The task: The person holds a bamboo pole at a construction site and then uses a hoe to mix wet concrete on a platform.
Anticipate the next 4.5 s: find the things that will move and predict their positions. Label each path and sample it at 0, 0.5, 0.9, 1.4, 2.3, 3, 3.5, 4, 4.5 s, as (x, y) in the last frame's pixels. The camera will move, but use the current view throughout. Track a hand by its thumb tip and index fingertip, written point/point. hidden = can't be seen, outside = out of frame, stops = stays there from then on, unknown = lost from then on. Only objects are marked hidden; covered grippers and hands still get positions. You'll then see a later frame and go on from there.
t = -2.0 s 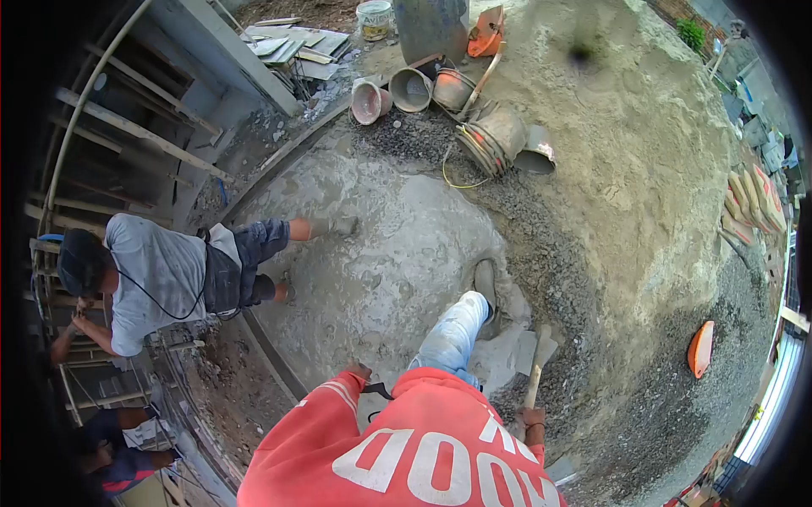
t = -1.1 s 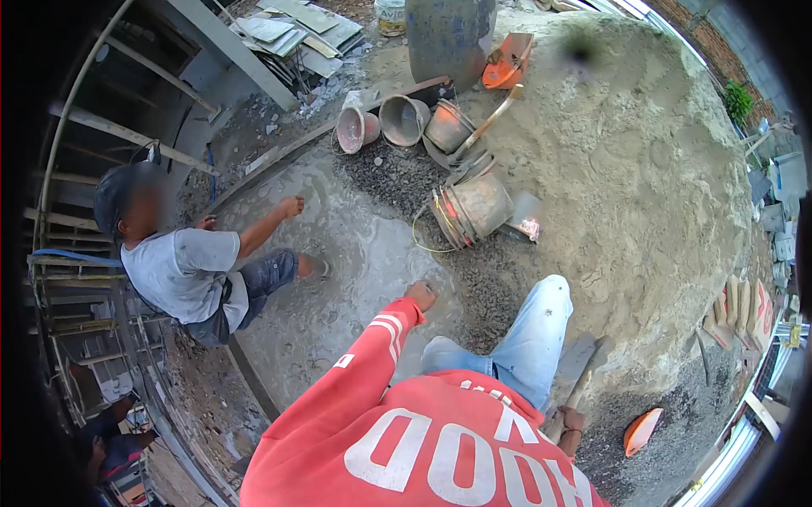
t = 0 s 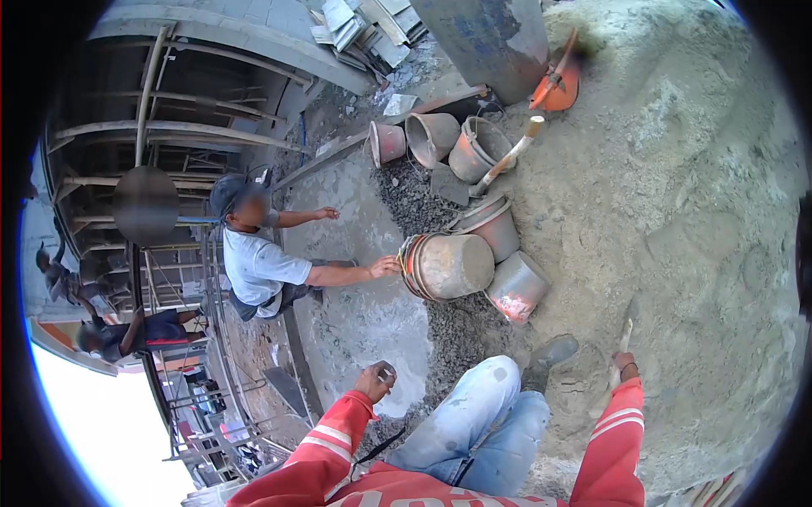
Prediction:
hoe with wooden handle: (625, 336) (651, 287) (673, 225) (690, 110) hidden (555, 23) (399, 34) (327, 45) (332, 46)
left hand: (395, 379)/(395, 378) (447, 351)/(442, 355) (396, 196)/(398, 203) (460, 252)/(463, 256) unknown
right hand: (612, 355)/(611, 358) (549, 220)/(549, 227) (657, 196)/(657, 201) (673, 94)/(673, 96) unknown

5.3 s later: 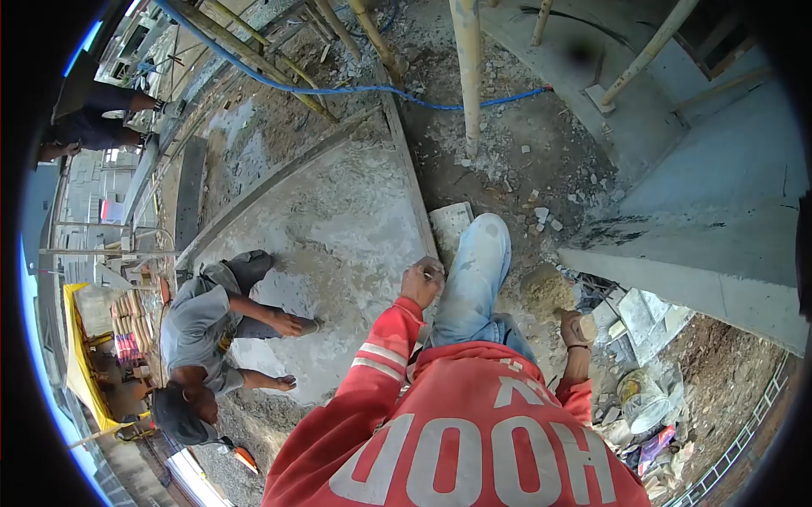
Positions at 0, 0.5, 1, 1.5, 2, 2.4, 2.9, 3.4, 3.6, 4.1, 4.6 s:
hoe with wooden handle: (567, 317) (564, 143) (544, 40) (508, 16) (456, 32) (413, 39) (418, 54) (428, 71) (433, 79) (425, 97) (435, 93)
left hand: (438, 275)/(439, 272) (564, 106)/(572, 122) (526, 10)/(545, 26) (487, 11)/(509, 13) (449, 38)/(459, 44) (407, 52)/(411, 51) (420, 68)/(421, 68) (428, 92)/(429, 90) (430, 104)/(431, 102) (423, 114)/(425, 113) (428, 88)/(429, 94)
right hand: (586, 317)/(583, 311) (576, 135)/(575, 137) (542, 54)/(544, 56) (504, 31)/(508, 30) (455, 26)/(457, 26) (427, 15)/(428, 18) (426, 18)/(418, 23) (433, 35)/(424, 44) (436, 45)/(424, 56) (425, 53)/(417, 63) (433, 67)/(426, 74)

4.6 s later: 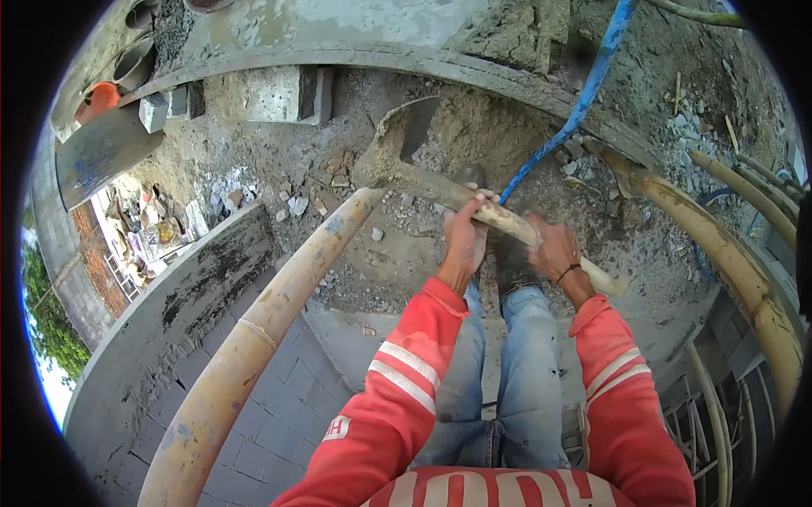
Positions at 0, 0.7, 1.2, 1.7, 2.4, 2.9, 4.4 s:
hoe with wooden handle: (467, 203) (598, 339) (576, 355) (579, 316) hidden hidden (614, 285)
right hand: (531, 247)/(533, 223) (593, 391)/(600, 387) (553, 374)/(546, 383) (557, 370)/(568, 361) (549, 379)/(563, 370) (568, 376)/(581, 366) (598, 323)/(603, 319)

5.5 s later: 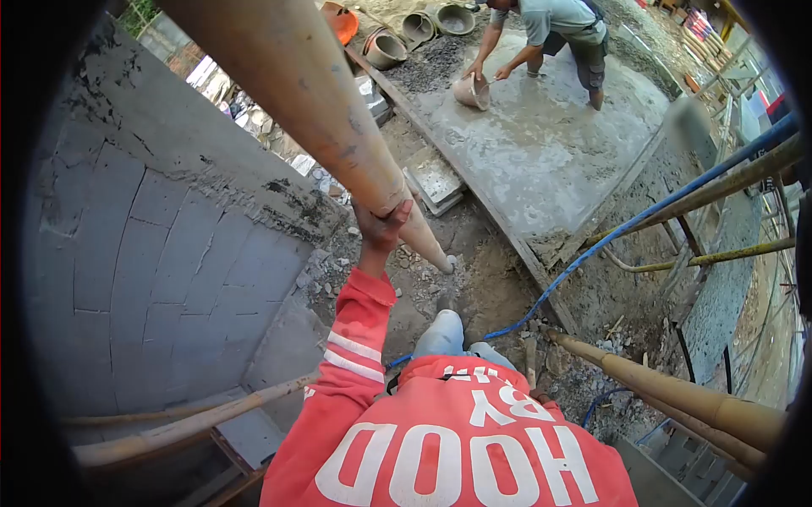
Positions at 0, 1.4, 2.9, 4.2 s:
hoe with wooden handle: hidden hidden (411, 72) (431, 111)
left hand: (409, 201)/(394, 178) (365, 169)/(375, 163) (414, 75)/(413, 76) (437, 113)/(435, 114)

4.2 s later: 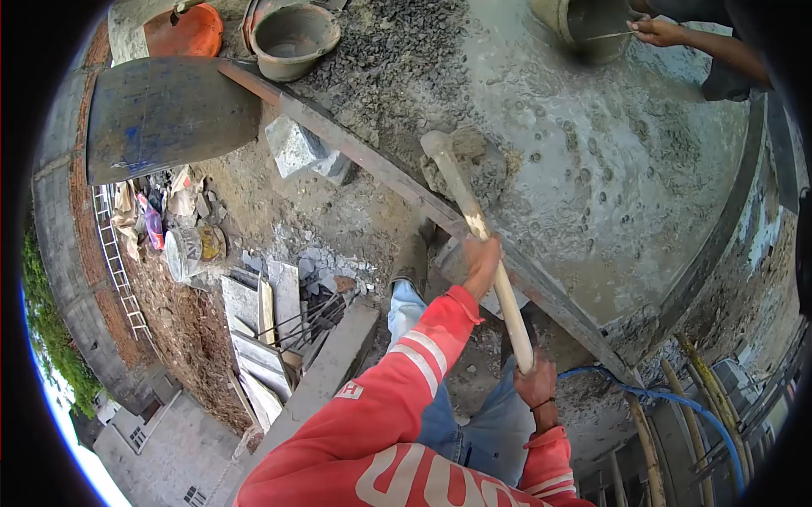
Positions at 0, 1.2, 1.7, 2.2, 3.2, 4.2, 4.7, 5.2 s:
hoe with wooden handle: (480, 228) (496, 254) (422, 111) (428, 191) (498, 247) (528, 270) (487, 204) (583, 278)
left hand: (495, 232)/(490, 233) (519, 264)/(513, 266) (427, 106)/(423, 109) (467, 194)/(455, 191) (526, 253)/(517, 250) (560, 281)/(551, 280) (500, 205)/(480, 204) (598, 294)/(592, 298)
right hand: (518, 367)/(530, 349) (527, 382)/(539, 370) (489, 222)/(496, 199) (498, 309)/(507, 296) (540, 360)/(551, 349) (574, 381)/(585, 366) (527, 311)/(537, 291) (606, 402)/(616, 383)

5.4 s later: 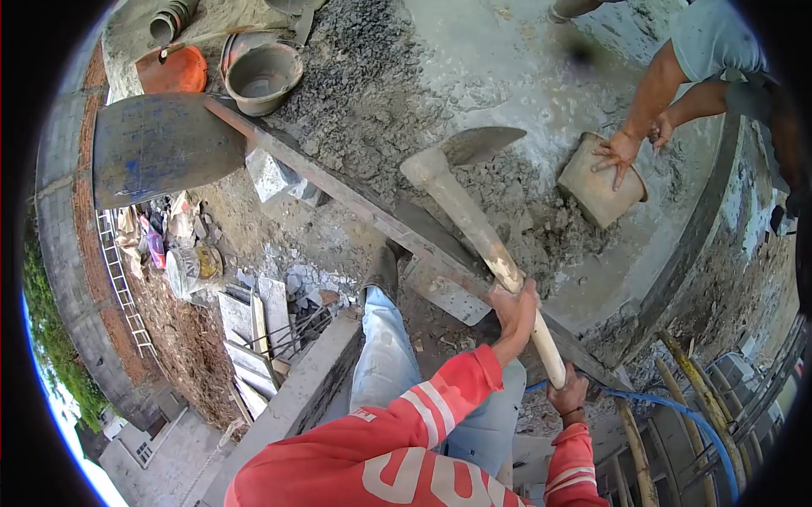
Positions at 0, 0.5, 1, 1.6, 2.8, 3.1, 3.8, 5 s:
hoe with wooden handle: (500, 264) (431, 135) (383, 178) (435, 196) (499, 193) (534, 292) (446, 162) (432, 148)
left hand: (529, 279)/(521, 276) (443, 143)/(426, 141) (422, 194)/(410, 189) (449, 208)/(433, 202) (506, 197)/(489, 192) (547, 302)/(538, 304) (454, 175)/(435, 163) (456, 146)/(449, 147)
right hand: (551, 381)/(562, 366) (462, 231)/(472, 217) (461, 295)/(470, 279) (444, 301)/(458, 294) (508, 304)/(521, 297) (545, 419)/(558, 402) (446, 267)/(457, 261) (504, 266)/(512, 249)

